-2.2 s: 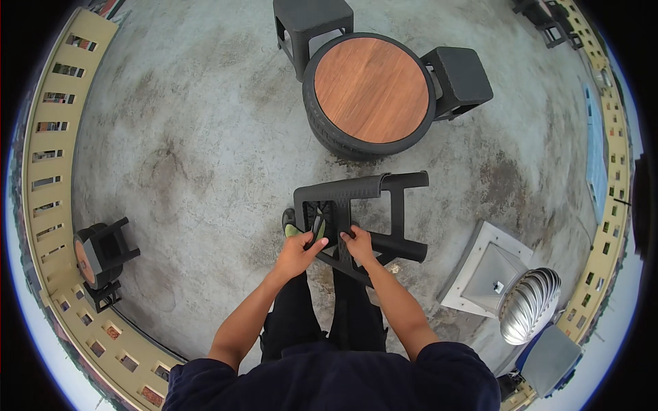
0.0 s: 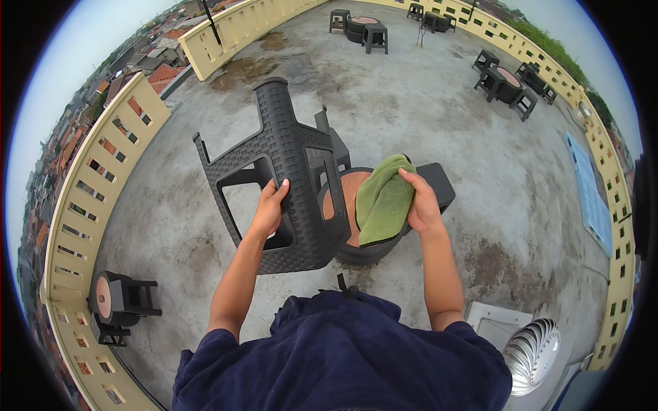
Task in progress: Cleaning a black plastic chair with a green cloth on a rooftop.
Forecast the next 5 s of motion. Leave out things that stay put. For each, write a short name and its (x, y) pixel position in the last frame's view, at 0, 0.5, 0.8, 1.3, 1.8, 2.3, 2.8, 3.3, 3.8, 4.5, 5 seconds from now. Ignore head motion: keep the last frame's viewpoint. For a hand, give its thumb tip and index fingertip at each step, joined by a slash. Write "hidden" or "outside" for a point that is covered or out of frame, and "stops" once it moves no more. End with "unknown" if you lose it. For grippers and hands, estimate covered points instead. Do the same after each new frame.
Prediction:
black plastic stool: (283, 190) (324, 190) (351, 161) (345, 161) (358, 167) (355, 179) (351, 195) (343, 181) (355, 181) (349, 173) (353, 174)
green and grey cloth: (383, 200) (416, 208) (454, 189) (412, 206) (364, 222) (406, 146) (374, 129) (403, 172) (410, 185) (381, 162) (373, 154)
left hand: (285, 178)/(292, 174) (306, 155)/(317, 156) (296, 132)/(320, 131) (297, 136)/(299, 136) (340, 148)/(357, 155) (366, 170)/(378, 171) (354, 177)/(365, 172) (342, 172)/(355, 169) (354, 174)/(368, 172) (344, 165)/(357, 163) (358, 167)/(366, 162)
right hand: (404, 169)/(392, 168) (423, 195)/(414, 180) (454, 170)/(448, 164) (403, 163)/(385, 164) (348, 195)/(368, 183) (414, 119)/(428, 121) (381, 91)/(397, 81) (392, 154)/(400, 136) (398, 173)/(416, 158) (377, 156)/(387, 129) (371, 117)/(397, 90)

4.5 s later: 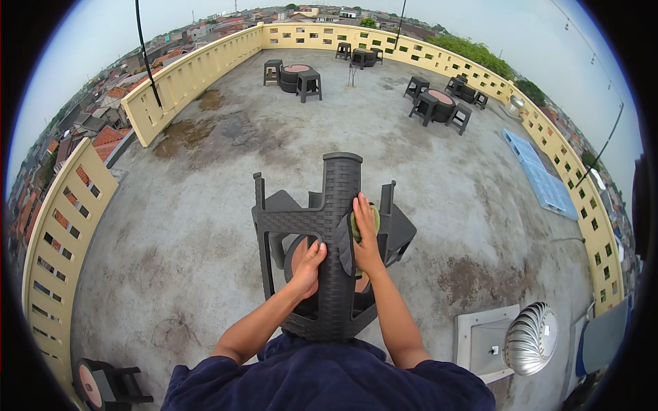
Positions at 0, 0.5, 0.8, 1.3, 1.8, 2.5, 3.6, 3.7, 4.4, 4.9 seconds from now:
black plastic stool: (329, 249) (333, 248) (334, 244) (304, 219) (311, 223) (349, 282) (334, 278) (320, 279) (267, 292) (252, 292)
green and grey cloth: (358, 231) (351, 228) (354, 219) (363, 267) (386, 268) (402, 307) (362, 337) (348, 341) (301, 211) (281, 243)
left hand: (324, 243)/(334, 237) (337, 242)/(342, 233) (328, 239)/(336, 235) (293, 211)/(302, 204) (288, 224)/(300, 208) (290, 270)/(295, 266) (317, 295)/(332, 295) (302, 294)/(322, 294) (238, 303)/(298, 302) (252, 320)/(297, 314)
right hand: (352, 226)/(359, 197) (343, 190)/(366, 158) (339, 205)/(369, 184) (349, 292)/(355, 271) (374, 274)/(381, 259) (389, 299)/(385, 292) (334, 335)/(349, 317) (320, 343)/(343, 317) (271, 207)/(274, 188) (266, 247)/(269, 210)

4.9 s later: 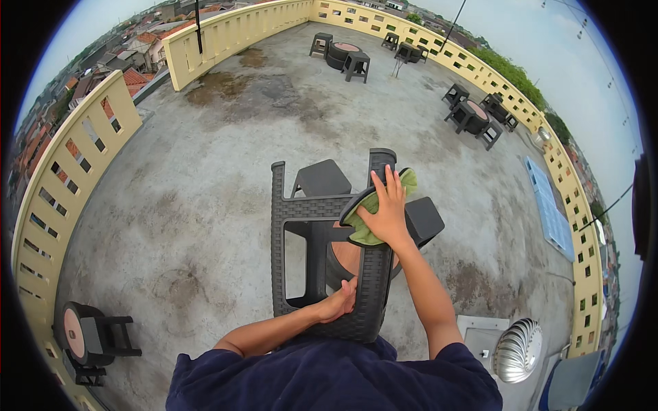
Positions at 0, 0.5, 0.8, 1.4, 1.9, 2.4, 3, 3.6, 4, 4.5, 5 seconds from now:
black plastic stool: (337, 252) (323, 257) (327, 258) (330, 263) (329, 274) (350, 332) (408, 341) (392, 341) (391, 342) (384, 349) (399, 356)
green and grey cloth: (376, 208) (351, 236) (371, 175) (378, 231) (367, 258) (387, 363) (417, 390) (397, 363) (417, 339) (398, 366) (460, 347)
left hand: (343, 280)/(372, 278) (340, 289)/(360, 287) (339, 302)/(360, 286) (336, 308)/(353, 302) (332, 303)/(347, 311) (343, 341)/(349, 333) (399, 358)/(401, 350) (384, 361)/(390, 354) (377, 366)/(387, 360) (371, 367)/(381, 367) (386, 381)/(394, 381)
right hand: (357, 210)/(371, 175) (346, 234)/(379, 208) (372, 177)/(371, 175) (368, 218)/(363, 210) (360, 283)/(366, 260) (391, 379)/(386, 365) (402, 387)/(411, 370) (414, 358)/(403, 351) (441, 318)/(419, 315) (423, 342)/(412, 336) (462, 320)/(461, 295)

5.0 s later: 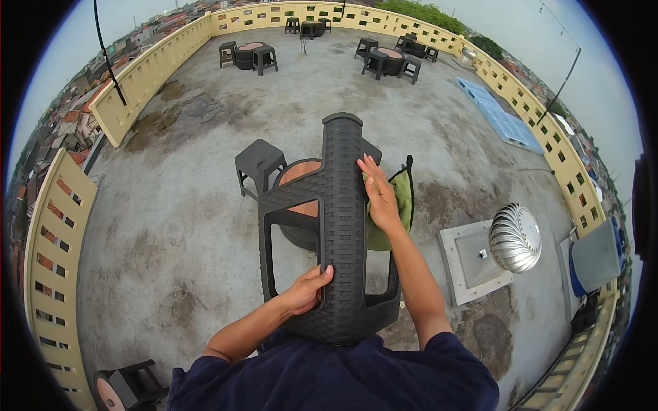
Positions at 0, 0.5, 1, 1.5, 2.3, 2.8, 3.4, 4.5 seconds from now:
black plastic stool: (332, 236) (334, 242) (332, 246) (327, 247) (301, 238) (291, 245) (257, 263) (304, 267)
green and grey cloth: (392, 209) (332, 254) (354, 192) (348, 230) (331, 271) (404, 251) (344, 294) (369, 240)
left hand: (331, 265)/(347, 269) (334, 269)/(343, 263) (347, 268)/(358, 270) (348, 276)/(355, 271) (309, 267)/(318, 255) (312, 314)/(313, 294) (288, 231)/(295, 237) (291, 236)/(308, 236)
right hand: (369, 177)/(361, 161) (318, 268)/(305, 240) (342, 157)/(353, 130) (327, 194)/(327, 171) (348, 274)/(345, 279) (446, 244)/(430, 229) (354, 289)/(371, 280) (354, 216)/(357, 200)

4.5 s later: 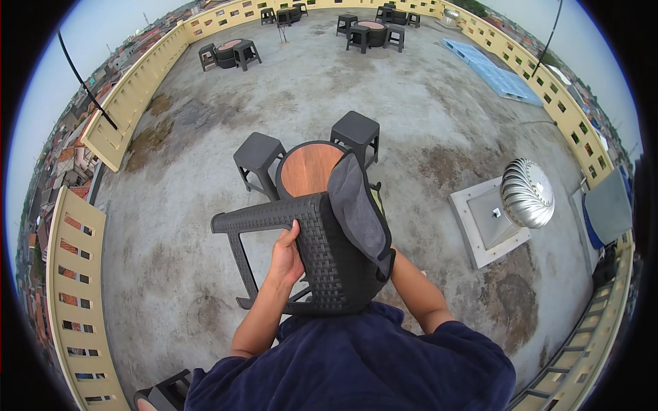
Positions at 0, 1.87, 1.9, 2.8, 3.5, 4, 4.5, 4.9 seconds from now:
black plastic stool: (300, 255) (291, 266) (292, 265) (319, 250) (314, 256) (337, 256) (363, 258) (398, 255)
green and grey cloth: (361, 214) (330, 243) (328, 242) (312, 256) (294, 261) (271, 265) (326, 250) (334, 256)
left hand: (281, 227)/(298, 223) (283, 232)/(302, 231) (283, 232)/(302, 230) (262, 244)/(277, 235) (254, 234)/(266, 232) (297, 252)/(284, 236) (329, 244)/(330, 221) (340, 248)/(338, 236)
right hand: (340, 194)/(340, 177) (314, 249)/(313, 224) (318, 244)/(319, 218) (348, 212)/(350, 194) (376, 220)/(344, 234) (367, 233)/(338, 242) (365, 235)/(341, 242) (344, 251)/(350, 243)

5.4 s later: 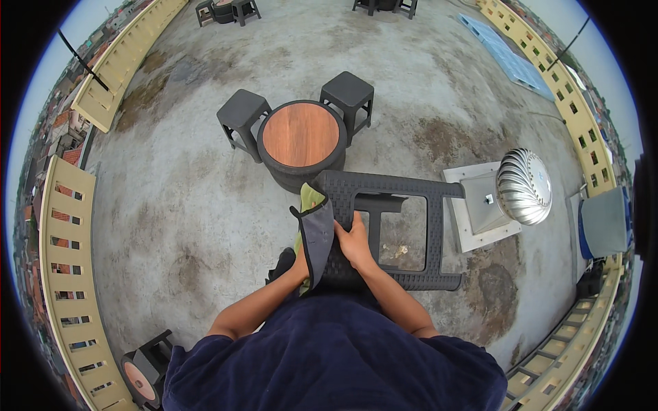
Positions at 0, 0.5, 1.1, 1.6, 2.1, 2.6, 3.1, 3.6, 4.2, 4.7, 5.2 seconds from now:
black plastic stool: (382, 231) (344, 181) (313, 143) (324, 126) (325, 125) (321, 125) (333, 122) (322, 130) (313, 130) (307, 131) (329, 131)
green and grey cloth: (314, 234) (269, 179) (265, 148) (264, 147) (265, 146) (264, 143) (277, 118) (273, 150) (260, 157) (258, 110) (280, 128)
left hand: (326, 233)/(321, 211) (288, 142)/(300, 137) (275, 140)/(269, 130) (266, 135)/(271, 131) (276, 137)/(274, 130) (273, 125)/(270, 118) (297, 119)/(296, 106) (292, 141)/(285, 131) (265, 142)/(259, 139) (271, 101)/(265, 92) (297, 132)/(289, 117)
right hand: (330, 222)/(337, 212) (292, 173)/(306, 165) (277, 149)/(298, 133) (281, 142)/(303, 117) (288, 136)/(308, 116) (292, 135)/(312, 114) (306, 123)/(316, 110) (320, 116)/(327, 111) (309, 116)/(316, 112) (310, 116)/(310, 120) (312, 121)/(312, 128)

